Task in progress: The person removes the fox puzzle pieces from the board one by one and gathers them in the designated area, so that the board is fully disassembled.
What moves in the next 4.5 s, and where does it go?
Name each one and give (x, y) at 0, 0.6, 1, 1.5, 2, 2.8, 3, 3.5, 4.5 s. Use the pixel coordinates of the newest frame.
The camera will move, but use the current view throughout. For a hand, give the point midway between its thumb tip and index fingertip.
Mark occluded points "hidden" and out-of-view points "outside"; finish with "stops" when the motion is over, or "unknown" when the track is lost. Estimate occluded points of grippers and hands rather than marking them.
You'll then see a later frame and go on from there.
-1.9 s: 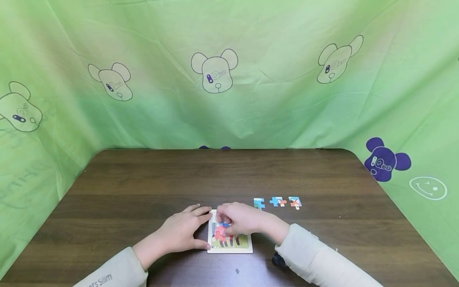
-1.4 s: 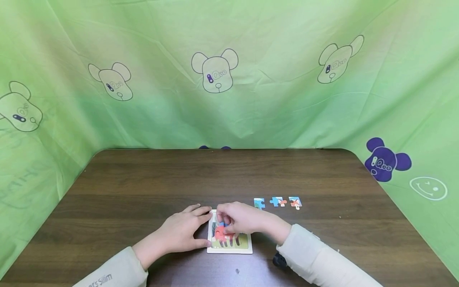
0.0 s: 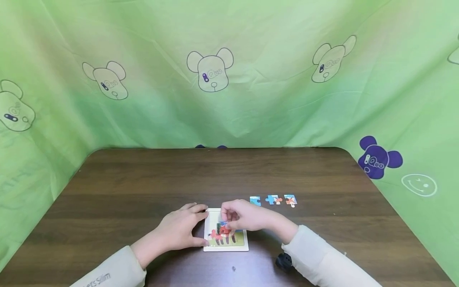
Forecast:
red and dark green puzzle piece: (223, 228) (237, 223) (244, 220) (255, 218) (259, 219) (261, 221) stops
right hand: (238, 225) (253, 219) (261, 217) (271, 216) (274, 214) (278, 214) (273, 213) (250, 216) (241, 222)

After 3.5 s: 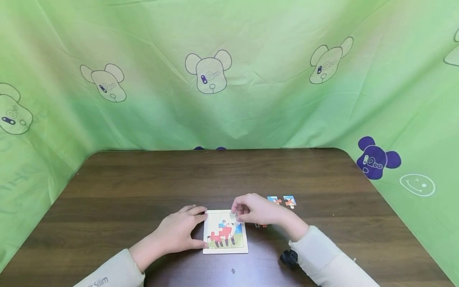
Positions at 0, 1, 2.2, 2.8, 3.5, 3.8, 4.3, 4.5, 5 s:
red and blue puzzle piece: (225, 230) (225, 230) (226, 229) (226, 229) (230, 226) (234, 225) (241, 225) (248, 223) (261, 221)
right hand: (249, 217) (240, 224) (239, 222) (239, 221) (244, 218) (248, 217) (255, 217) (261, 215) (274, 213)

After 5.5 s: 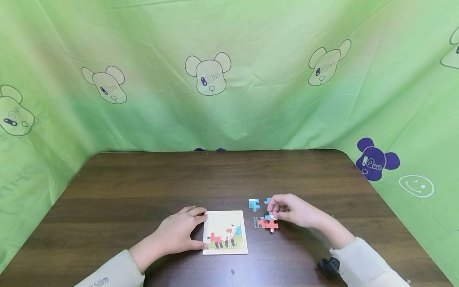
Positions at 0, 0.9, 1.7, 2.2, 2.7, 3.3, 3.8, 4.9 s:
right hand: (284, 214) (289, 211) (290, 210) (278, 210) (256, 218) (246, 231) (246, 232) (247, 227)

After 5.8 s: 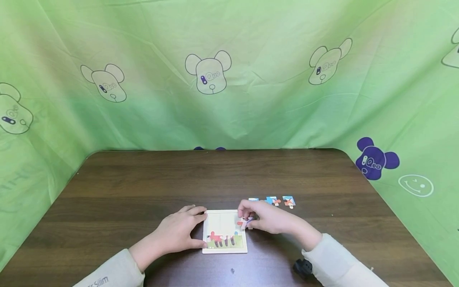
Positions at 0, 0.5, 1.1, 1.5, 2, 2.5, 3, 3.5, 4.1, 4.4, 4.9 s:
white, red and blue puzzle piece: (245, 223) (255, 222) (271, 220) (283, 217) (294, 215) (297, 217) (299, 218) (299, 220) stops
right hand: (257, 222) (266, 221) (283, 221) (294, 217) (303, 214) (306, 216) (308, 216) (311, 215) (295, 209) (273, 211) (245, 219)

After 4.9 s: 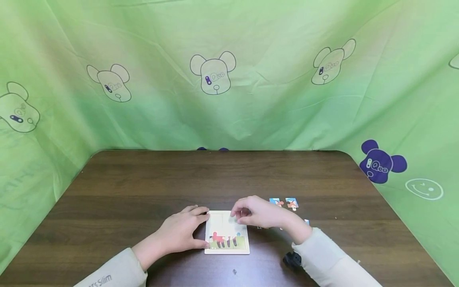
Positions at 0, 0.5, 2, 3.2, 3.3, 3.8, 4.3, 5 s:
red and light green puzzle piece: (214, 242) (214, 242) (214, 242) (214, 242) (214, 242) (224, 239) (235, 235) (254, 238)
right hand: (248, 220) (234, 232) (232, 237) (231, 235) (231, 234) (241, 231) (250, 227) (269, 232)

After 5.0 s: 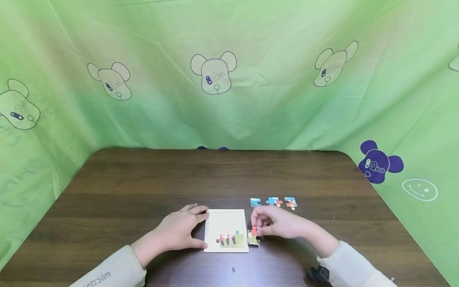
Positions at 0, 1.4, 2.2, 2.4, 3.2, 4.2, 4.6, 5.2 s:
red and light green puzzle piece: (254, 237) (267, 244) stops
right hand: (268, 231) (280, 236) (256, 231) (247, 232) (244, 238) stops

